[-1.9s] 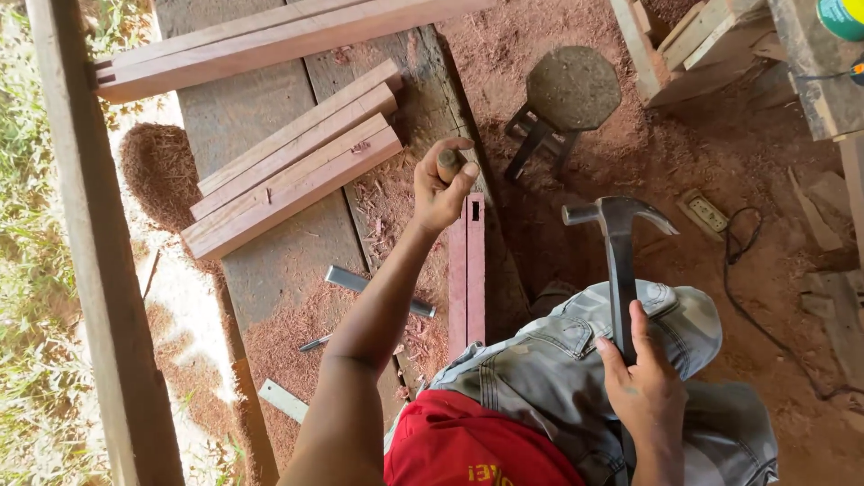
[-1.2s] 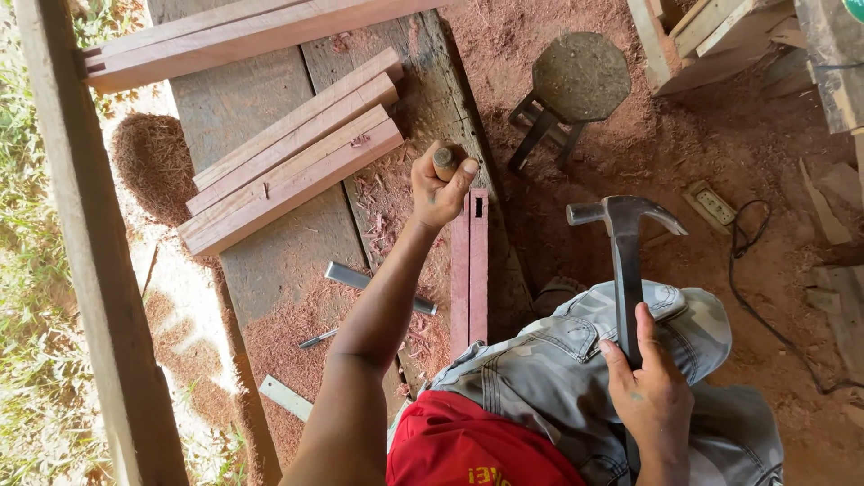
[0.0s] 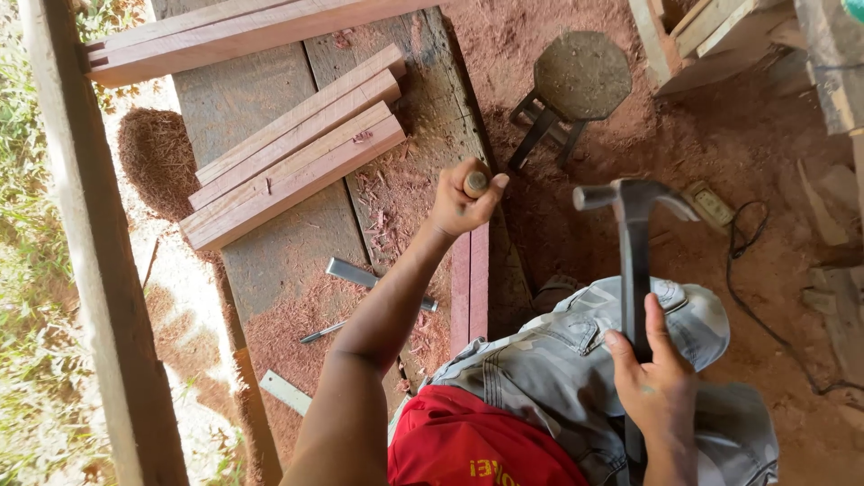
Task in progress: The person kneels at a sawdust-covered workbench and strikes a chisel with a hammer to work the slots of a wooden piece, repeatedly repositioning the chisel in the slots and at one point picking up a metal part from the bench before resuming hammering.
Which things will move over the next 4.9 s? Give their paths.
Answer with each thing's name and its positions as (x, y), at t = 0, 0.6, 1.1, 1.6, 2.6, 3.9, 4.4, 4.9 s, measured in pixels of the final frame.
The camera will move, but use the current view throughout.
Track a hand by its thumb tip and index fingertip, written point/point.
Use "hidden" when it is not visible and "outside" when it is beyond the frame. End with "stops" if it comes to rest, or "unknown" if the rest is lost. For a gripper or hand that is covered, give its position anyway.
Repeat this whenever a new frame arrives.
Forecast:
claw hammer with black handle: (635, 277) (543, 240) (522, 267) (634, 278) (612, 280) (615, 205) (605, 236) (545, 240)
narrow chisel with dark handle: (475, 185) (473, 190) (467, 207) (473, 115) (424, 176) (471, 181) (472, 191) (479, 180)
left hand: (503, 179)/(480, 189) (502, 178)/(489, 193) (486, 186)/(464, 194) (489, 94)/(480, 105) (447, 151)/(439, 165) (503, 170)/(478, 185) (496, 184)/(478, 196) (491, 196)/(492, 183)
right hand: (607, 333)/(649, 295) (542, 314)/(564, 265) (536, 332)/(551, 283) (606, 333)/(643, 299) (596, 348)/(626, 307) (577, 301)/(609, 252) (562, 310)/(596, 274) (534, 300)/(555, 257)

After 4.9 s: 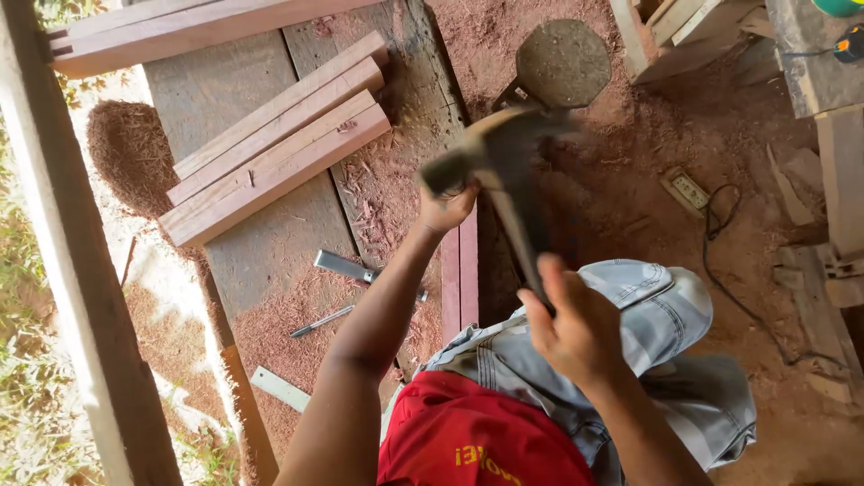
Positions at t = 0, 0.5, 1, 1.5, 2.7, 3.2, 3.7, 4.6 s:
claw hammer with black handle: (529, 229) (603, 253) (605, 253) (597, 254) (596, 249) (589, 257) stops
narrow chisel with dark handle: (461, 172) (464, 161) (469, 223) (390, 191) (383, 247) (373, 248) stops
wide chisel with metal-capped handle: (367, 275) (367, 275) (367, 275) (367, 275) (367, 275) (377, 276) (375, 172) (478, 154)
left hand: (475, 186)/(475, 173) (496, 158)/(478, 176) (487, 219)/(480, 211) (415, 193)/(434, 186) (408, 268)/(431, 248) (394, 292)/(411, 268) (405, 183)/(387, 136) (494, 158)/(489, 111)
right hand: (521, 290)/(540, 247) (585, 315)/(612, 277) (589, 313)/(618, 275) (582, 312)/(610, 274) (580, 311)/(612, 269) (574, 319)/(604, 275) stops

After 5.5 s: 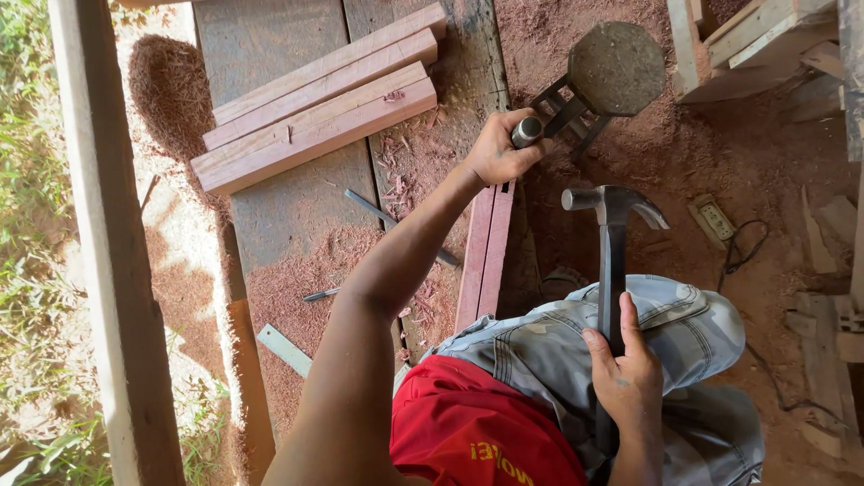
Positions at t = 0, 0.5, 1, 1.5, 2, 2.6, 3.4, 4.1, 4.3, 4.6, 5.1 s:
claw hammer with black handle: (613, 273) (642, 227) (585, 230) (552, 226) (529, 223) (615, 261) (629, 229) (546, 214) (559, 213) (533, 225) (543, 234)
wide chisel with metal-capped handle: (522, 136) (521, 155) (502, 164) (500, 163) (491, 169) (539, 129) (515, 148) (508, 152) (507, 148) (498, 169) (504, 174)
left hand: (546, 146)/(531, 144) (543, 164)/(524, 163) (519, 180)/(513, 168) (517, 179)/(526, 156) (513, 184)/(521, 170) (556, 148)/(540, 141) (537, 165)/(519, 160) (528, 164)/(525, 156) (520, 162)/(512, 161) (521, 174)/(521, 170) (521, 163)/(512, 161)
right hand: (588, 331)/(626, 292) (593, 293)/(641, 257) (557, 295)/(592, 258) (543, 281)/(572, 245) (532, 285)/(555, 244) (581, 319)/(619, 287) (600, 300)/(641, 260) (546, 273)/(575, 239) (550, 288)/(579, 248) (532, 290)/(553, 249) (533, 300)/(556, 257)

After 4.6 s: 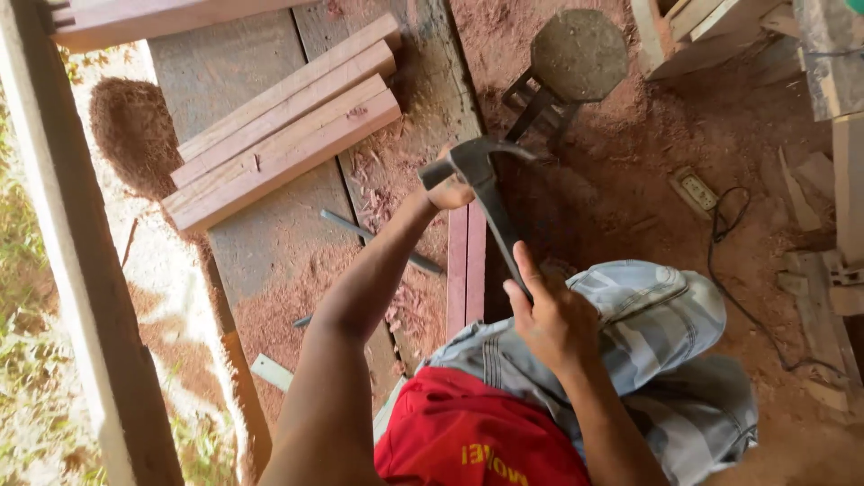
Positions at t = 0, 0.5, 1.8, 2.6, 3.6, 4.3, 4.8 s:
claw hammer with black handle: (504, 229) (514, 237) (571, 224) (586, 231) (575, 250) (570, 244) (603, 223)
wide chisel with metal-capped handle: (460, 180) (469, 180) (467, 159) (461, 158) (468, 172) (460, 138) (461, 162)
left hand: (490, 179)/(489, 175) (490, 168)/(481, 167) (494, 166)/(491, 161) (485, 168)/(486, 158) (492, 181)/(482, 175) (485, 137)/(467, 148) (487, 159)/(468, 162)
right hand: (511, 293)/(525, 251) (513, 303)/(530, 258) (548, 299)/(583, 259) (562, 309)/(606, 264) (535, 296)/(559, 274) (554, 304)/(583, 266) (578, 298)/(617, 256)

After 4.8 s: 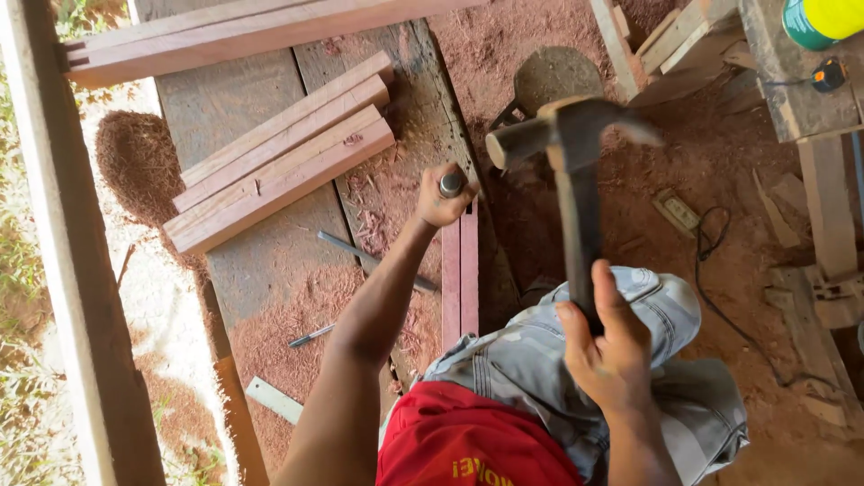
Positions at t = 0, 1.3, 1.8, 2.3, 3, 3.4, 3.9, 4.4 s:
claw hammer with black handle: (582, 232) (628, 253) (615, 260) (614, 259) (499, 232) (626, 231) (556, 261) (586, 266)
wide chisel with metal-capped handle: (451, 185) (389, 170) (448, 171) (452, 184) (452, 191) (468, 172) (412, 168) (449, 173)
left hand: (476, 182)/(458, 185) (431, 154)/(401, 147) (477, 171)/(458, 177) (479, 185)/(462, 190) (482, 185)/(470, 184) (489, 174)/(472, 176) (438, 168)/(430, 171) (472, 178)/(457, 178)
right hand: (564, 303)/(596, 262) (600, 315)/(635, 282) (594, 321)/(627, 289) (591, 319)/(624, 285) (517, 290)/(529, 250) (566, 285)/(589, 267) (555, 322)/(576, 283) (571, 326)/(603, 290)

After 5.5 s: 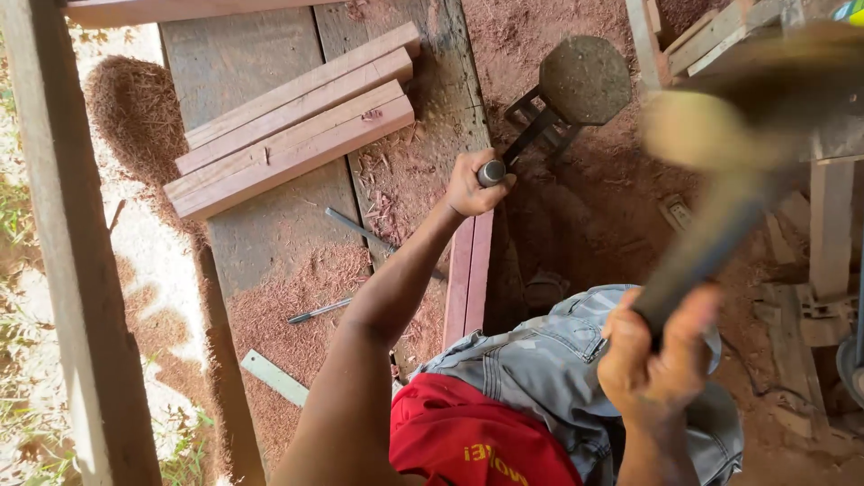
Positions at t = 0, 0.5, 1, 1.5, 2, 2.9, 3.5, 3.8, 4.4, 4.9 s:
claw hammer with black handle: (702, 250) (573, 250) (623, 262) (691, 248) (531, 233) (651, 273) (663, 263) (644, 263) stops
narrow chisel with dark handle: (385, 242) (385, 242) (385, 242) (385, 242) (385, 242) (385, 242) (388, 237) (380, 237) (446, 130) (442, 146)
wide chisel with metal-capped handle: (490, 174) (438, 166) (458, 155) (490, 170) (472, 173) (387, 207) (395, 209) stops
left hand: (510, 179)/(492, 178) (460, 162)/(455, 162) (489, 156)/(470, 159) (514, 175)/(492, 174) (495, 171)/(480, 170) (426, 220)/(435, 219) (412, 266)/(424, 247) (412, 247)/(417, 237) (462, 105)/(456, 91) (465, 133)/(451, 145)
right hand: (614, 307)/(652, 283) (564, 315)/(586, 273) (600, 323)/(632, 288) (642, 322)/(702, 282) (533, 301)/(548, 257) (628, 329)/(659, 296) (634, 323)/(671, 287) (624, 322)/(660, 286) (620, 324)/(657, 293) (614, 328)/(653, 294)

